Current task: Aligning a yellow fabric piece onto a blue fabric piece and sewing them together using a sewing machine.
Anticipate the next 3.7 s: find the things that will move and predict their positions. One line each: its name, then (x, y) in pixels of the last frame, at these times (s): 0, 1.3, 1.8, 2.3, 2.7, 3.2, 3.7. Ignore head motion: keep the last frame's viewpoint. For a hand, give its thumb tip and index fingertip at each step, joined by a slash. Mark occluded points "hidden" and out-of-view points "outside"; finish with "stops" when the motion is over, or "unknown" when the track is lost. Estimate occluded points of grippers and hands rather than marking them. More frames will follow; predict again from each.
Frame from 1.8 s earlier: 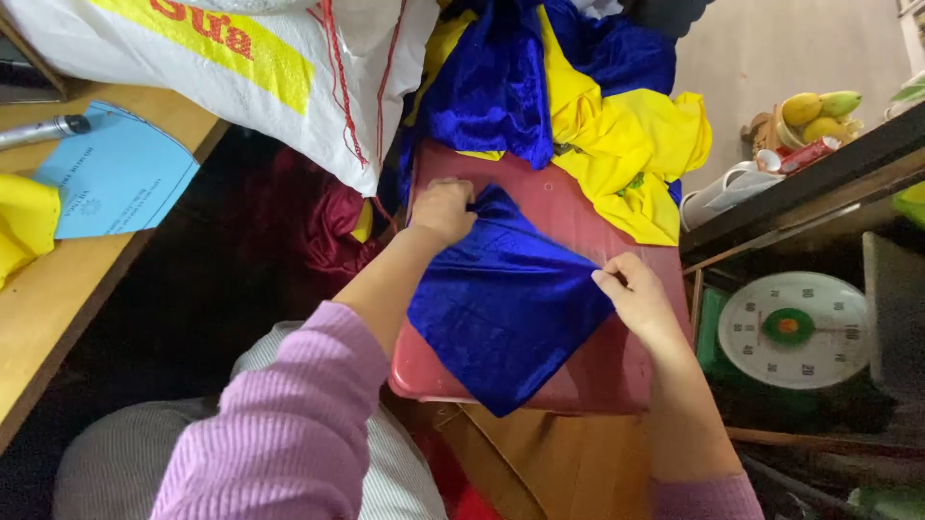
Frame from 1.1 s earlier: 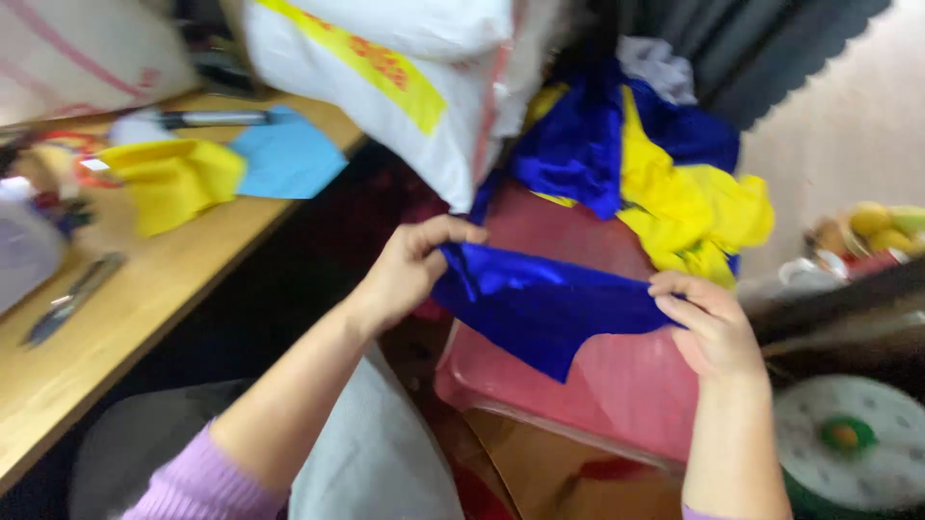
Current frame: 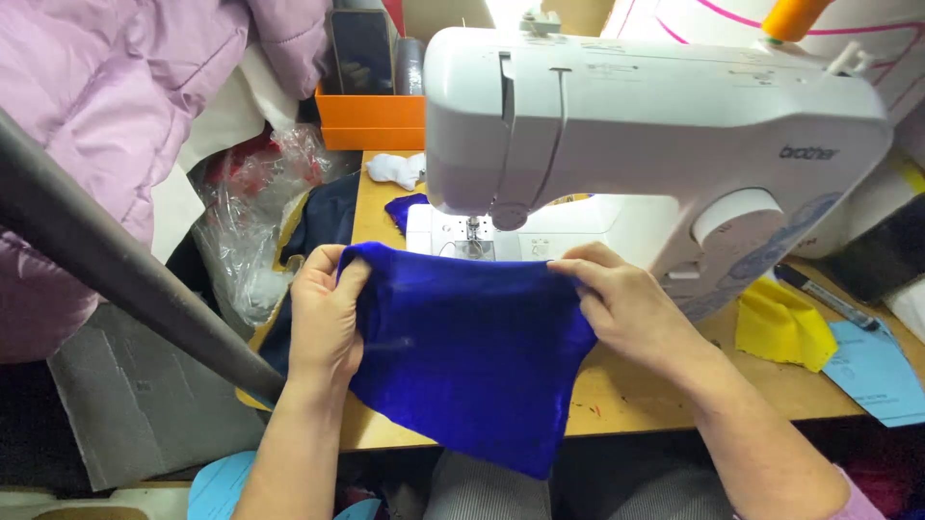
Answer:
blue velvet fabric piece: (465, 354) (446, 309) (455, 313) (448, 307) (449, 313) (445, 305) (446, 339)
left hand: (374, 253)/(365, 255) (433, 176)/(424, 168) (459, 169)/(446, 167) (459, 171)/(453, 170) (473, 170)/(473, 169) (442, 180)/(442, 183) (435, 285)/(452, 285)
right hand: (582, 292)/(548, 267) (505, 385)/(491, 325) (523, 402)/(523, 338) (485, 303)/(475, 257) (494, 304)/(506, 284) (518, 250)/(507, 238) (518, 255)/(515, 260)

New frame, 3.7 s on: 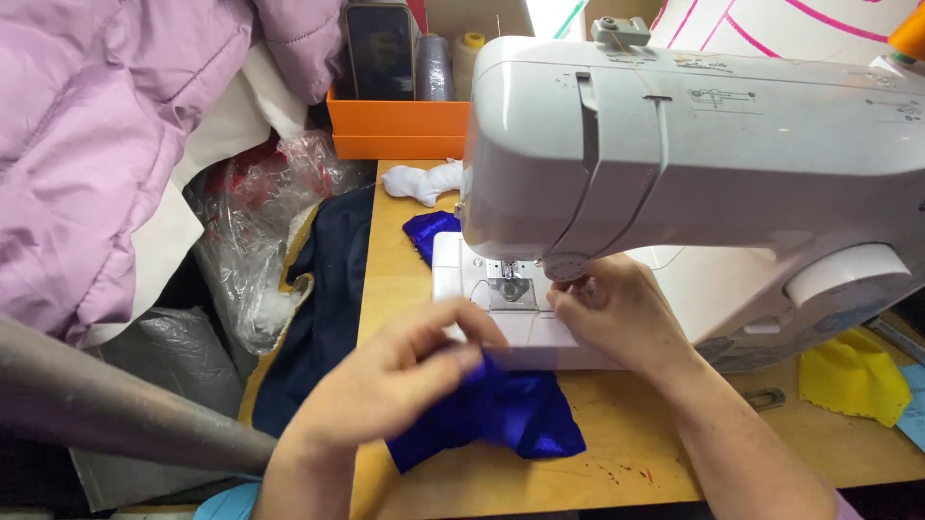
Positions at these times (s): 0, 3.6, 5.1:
blue velvet fabric piece: (484, 409) (406, 368) (406, 368)
thin orange thread: (546, 293) (521, 307) (540, 336)
left hand: (478, 354)/(496, 353) (535, 361)/(542, 387) (542, 342)/(543, 346)
right hand: (562, 296)/(557, 301) (819, 382)/(781, 374) (614, 409)/(603, 410)

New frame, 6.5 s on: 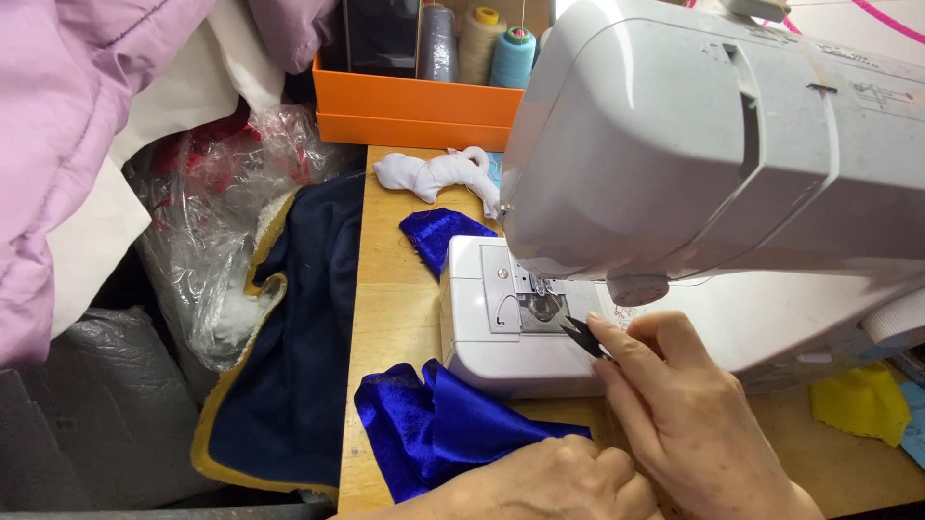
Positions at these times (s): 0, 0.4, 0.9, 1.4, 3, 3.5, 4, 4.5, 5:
blue velvet fabric piece: (441, 426) (441, 426) (441, 426) (441, 426) (441, 426) (441, 426) (441, 426) outside (575, 449)
metal thread snips: (587, 338) (561, 309) (596, 294) (685, 288) (773, 458) (773, 458) (773, 458) (773, 458) hidden
left hand: (633, 499)/(620, 508) (635, 504)/(625, 507) (645, 506)/(624, 518) (648, 495)/outside outside/(640, 519) (616, 485)/(597, 505) (641, 498)/(649, 403) outside/(754, 435) (557, 407)/(572, 439)
right hand: (607, 373)/(594, 317) (567, 328)/(569, 289) (582, 304)/(603, 296) (678, 298)/(694, 310) unknown

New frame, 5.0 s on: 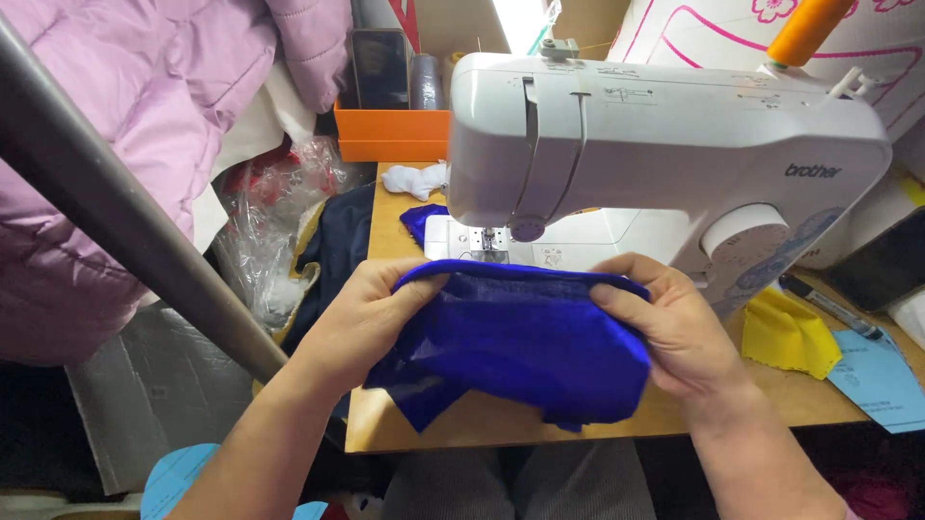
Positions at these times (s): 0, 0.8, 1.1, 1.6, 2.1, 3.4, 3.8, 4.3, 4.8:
blue velvet fabric piece: (513, 344) (491, 322) (488, 341) (487, 321) (495, 326) (487, 319) (498, 319) (506, 306) (505, 304)
left hand: (462, 274)/(476, 298) (413, 221)/(419, 240) (405, 255)/(406, 273) (426, 202)/(427, 209) (401, 227)/(401, 234) (394, 315)/(381, 286) (386, 287)/(386, 259) (424, 242)/(420, 250) (432, 334)/(413, 281)
right hand: (589, 287)/(589, 277) (558, 241)/(545, 231) (556, 254)/(520, 257) (565, 242)/(551, 229) (563, 240)/(552, 238) (602, 263)/(573, 249) (583, 249)/(566, 237) (584, 241)/(575, 226) (568, 357)/(597, 364)

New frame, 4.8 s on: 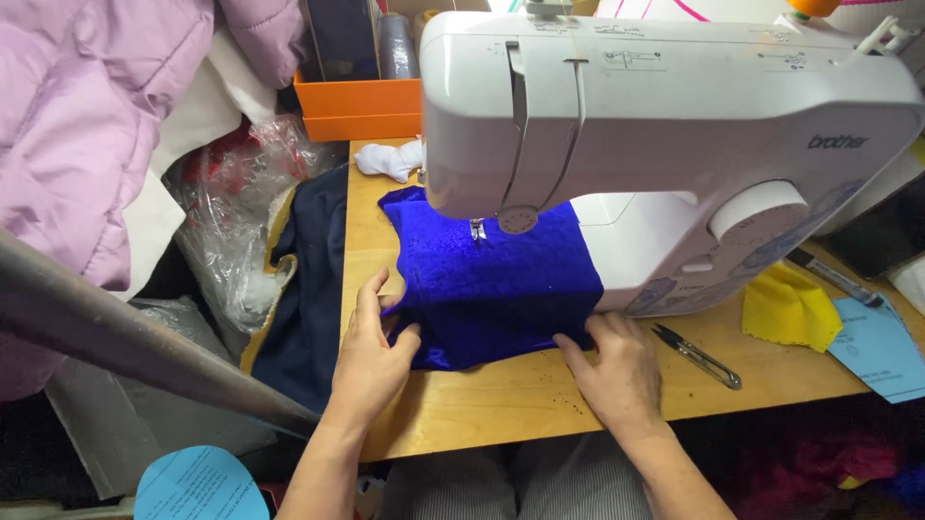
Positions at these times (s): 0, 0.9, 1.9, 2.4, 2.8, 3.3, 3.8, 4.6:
blue velvet fabric piece: (491, 282) (486, 314) (489, 341) (516, 449) outside outside outside outside
left hand: (412, 327)/(389, 270) (372, 341)/(374, 313) (384, 428)/(376, 333) outside/(400, 446) outside outside outside outside
right hand: (558, 339)/(588, 345) (599, 367)/(592, 375) (600, 394)/(581, 369) (649, 479)/(616, 446) outside outside outside outside

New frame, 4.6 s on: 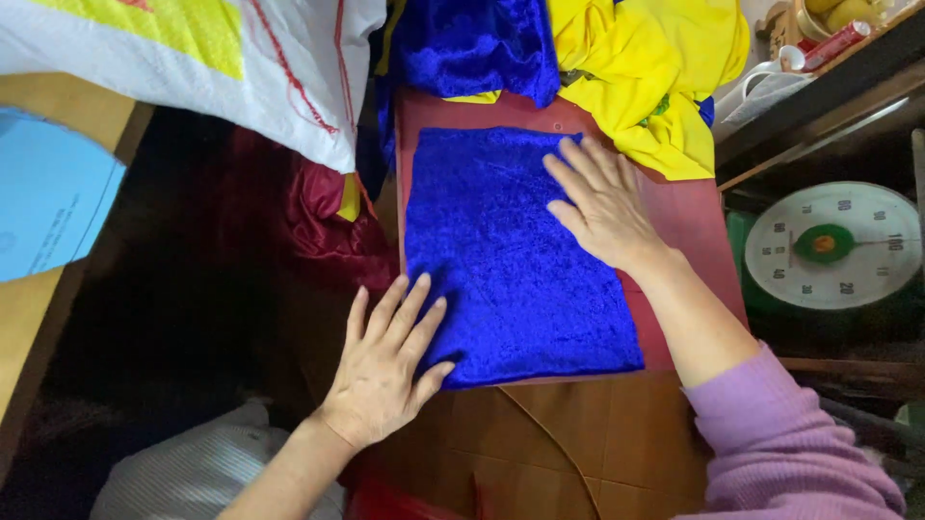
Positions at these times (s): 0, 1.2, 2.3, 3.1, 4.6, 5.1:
yellow fabric piece: hidden outside outside outside outside (372, 489)
yellow fabric piece: hidden hidden (9, 315) outside outside outside
left hand: (454, 364)/(443, 300) outside/(135, 519) outside outside outside (281, 511)/(309, 502)
right hand: (552, 204)/(546, 157) outside outside outside outside/(83, 424) (432, 477)/(447, 465)

